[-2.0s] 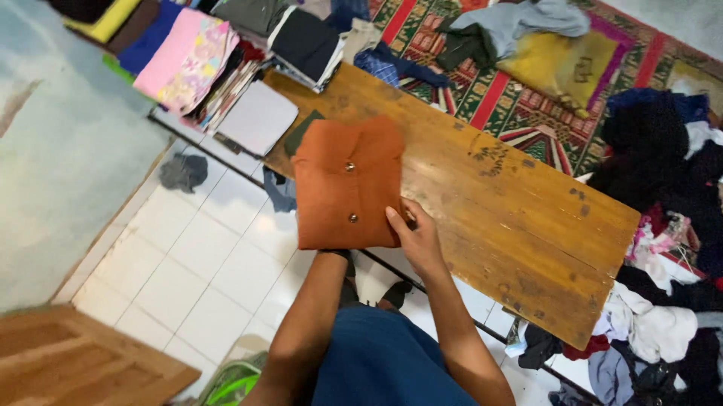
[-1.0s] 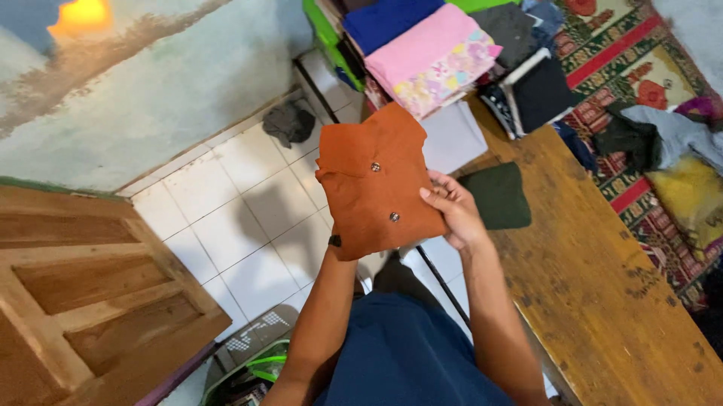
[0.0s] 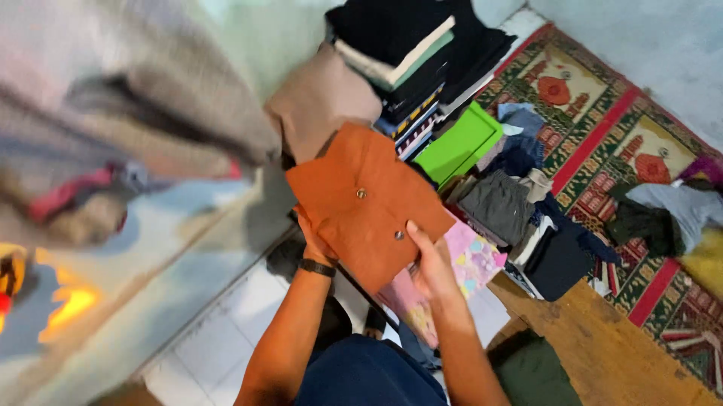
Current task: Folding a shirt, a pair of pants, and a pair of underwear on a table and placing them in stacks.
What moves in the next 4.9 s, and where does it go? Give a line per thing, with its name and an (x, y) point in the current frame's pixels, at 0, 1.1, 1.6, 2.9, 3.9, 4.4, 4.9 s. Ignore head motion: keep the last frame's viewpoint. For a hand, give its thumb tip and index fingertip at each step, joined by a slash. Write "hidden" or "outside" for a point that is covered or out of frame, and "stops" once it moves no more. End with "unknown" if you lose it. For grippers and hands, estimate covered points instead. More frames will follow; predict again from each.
folded orange buttoned shirt: (367, 205) outside (409, 12) (410, 11) outside outside (396, 7)
left hand: (294, 203)/(329, 178) outside (365, 3)/outside (373, 13)/(385, 0) outside (391, 70)/outside (370, 46)/(419, 0)
right hand: (412, 224)/(409, 205) outside (454, 16)/(460, 10) (458, 10)/(487, 7) (450, 15)/outside (432, 36)/(446, 20) (429, 47)/(438, 30)

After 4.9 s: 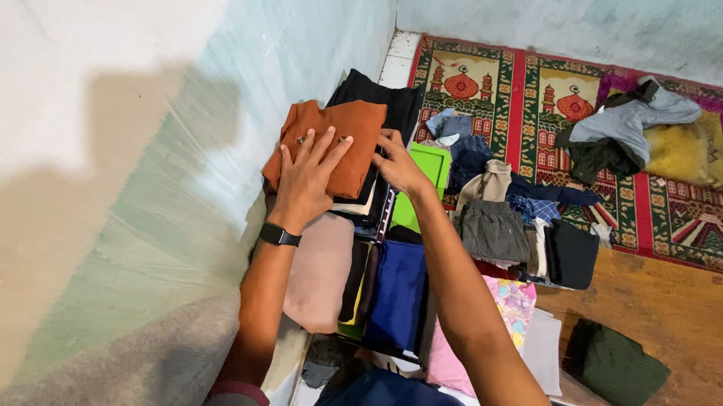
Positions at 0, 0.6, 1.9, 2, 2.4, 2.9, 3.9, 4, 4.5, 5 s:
folded orange buttoned shirt: (325, 147) (323, 143) (313, 140) (314, 146) (310, 146) (304, 180) (304, 180) hidden hidden hidden
left hand: (325, 193)/(351, 139) (320, 182)/(351, 137) (339, 143)/(339, 116) (341, 146)/(339, 119) (340, 145)/(336, 121) (360, 185)/(341, 151) outside outside outside outside
right hand: (370, 155)/(365, 135) (375, 151)/(381, 124) (375, 164)/(375, 148) (370, 163)/(371, 146) (371, 179)/(374, 165) (388, 209)/(384, 193) (464, 381)/(450, 361) (467, 395)/(454, 376) outside outside

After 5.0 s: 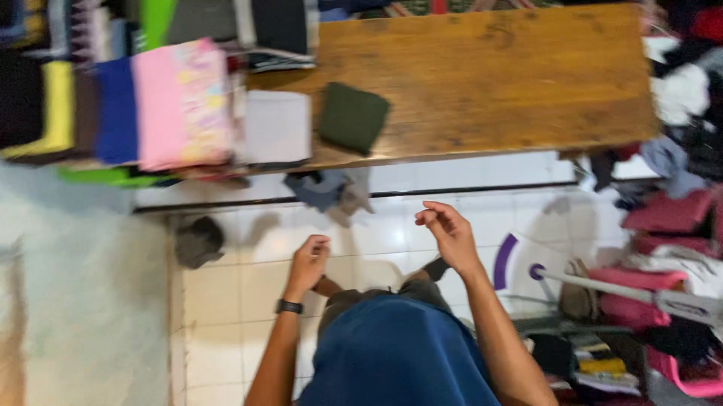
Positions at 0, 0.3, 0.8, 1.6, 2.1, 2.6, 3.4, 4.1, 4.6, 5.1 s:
black T-shirt with small print: hidden hidden hidden (592, 124) (592, 124) (602, 97) outside (690, 56) outside (655, 21)
left hand: (327, 245)/(328, 242) (398, 230)/(396, 226) (540, 169)/(537, 167) (629, 79)/(618, 62) (641, 64)/(634, 54) (632, 68)/(628, 56) (634, 62)/(628, 49) outside/(720, 5) outside outside
right hand: (428, 216)/(424, 205) (567, 221)/(560, 213) (688, 221)/(682, 214) (686, 149)/(680, 148) (613, 117)/(620, 106) (607, 84)/(602, 96) outside (678, 68)/(689, 48) outside (668, 32)/(660, 16)

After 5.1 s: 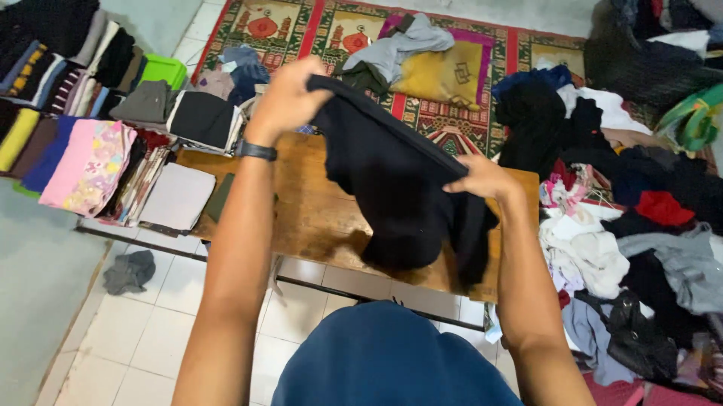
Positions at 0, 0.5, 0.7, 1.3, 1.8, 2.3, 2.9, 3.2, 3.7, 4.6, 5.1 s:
black T-shirt with small print: (398, 180) (373, 156) (408, 171) (401, 190) (419, 173) (394, 201) (427, 187) (436, 182) (450, 185) (399, 252) (431, 223)
left hand: (329, 91)/(317, 84) (271, 108)/(265, 101) (399, 167)/(370, 127) (409, 197)/(397, 185) (344, 140)/(354, 135) (474, 254)/(469, 251) (417, 277)/(419, 261) (439, 212)/(435, 182) (448, 209)/(452, 177) (392, 229)/(408, 202) (334, 201)/(352, 194)
right hand: (447, 191)/(448, 174) (473, 171)/(479, 163) (440, 176)/(438, 161) (404, 185)/(405, 160) (501, 167)/(508, 149) (393, 197)/(390, 190) (418, 211)/(412, 203) (474, 252)/(464, 240) (526, 255)/(510, 243) (499, 220)/(473, 211) (562, 209)/(542, 206)

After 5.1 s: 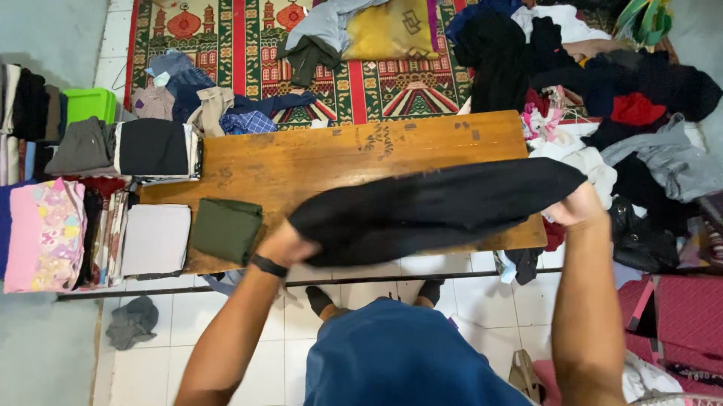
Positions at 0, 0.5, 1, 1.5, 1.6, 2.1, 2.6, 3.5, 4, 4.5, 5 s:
black T-shirt with small print: (429, 212) (400, 204) (378, 170) (378, 162) (379, 163) (384, 161) (399, 166) (409, 157) (409, 108) (410, 54) (417, 48)
left hand: (325, 216)/(341, 203) (181, 179)/(181, 181) (288, 137)/(278, 128) (329, 206)/(321, 214) (322, 205)/(318, 214) (329, 213)/(327, 202) (349, 223)/(344, 215) (285, 135)/(282, 133) (276, 51)/(284, 34) (277, 4)/outside outside
right hand: (555, 166)/(534, 167) (668, 187)/(674, 190) (496, 127)/(495, 123) (430, 216)/(434, 216) (440, 216)/(444, 218) (457, 199)/(466, 192) (444, 227)/(450, 201) (573, 138)/(570, 125) (588, 29)/(584, 15) outside outside

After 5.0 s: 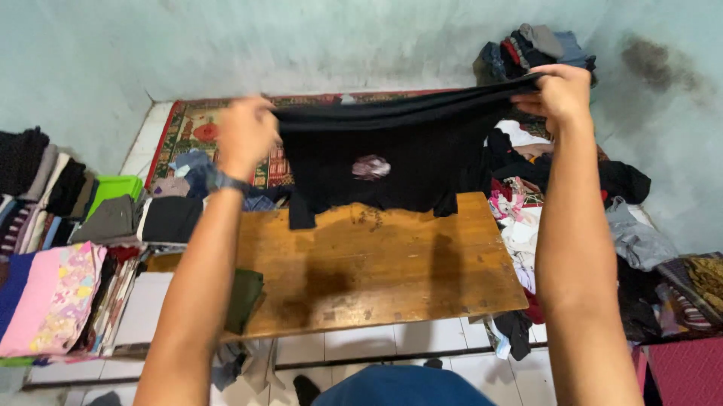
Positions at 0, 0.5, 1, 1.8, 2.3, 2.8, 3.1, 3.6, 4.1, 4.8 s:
black T-shirt with small print: (384, 152) (397, 178) (351, 193) (386, 290) (402, 274) (400, 266) (400, 266) (400, 266) (400, 266) (408, 281)
left hand: (267, 115)/(274, 108) (259, 139)/(274, 126) (216, 227)/(215, 219) (502, 367)/(495, 344) (363, 329)/(343, 319) (360, 290)/(347, 281) (361, 251)/(351, 238) (365, 250)/(349, 239) (364, 316)/(354, 298) (344, 362)/(337, 364)
right hand: (533, 84)/(520, 76) (551, 77)/(538, 73) (450, 85)/(450, 91) (459, 221)/(461, 221) (470, 311)/(477, 291) (433, 271)/(441, 255) (414, 259)/(409, 245) (452, 228)/(462, 215) (433, 295)/(431, 280) (506, 341)/(512, 346)

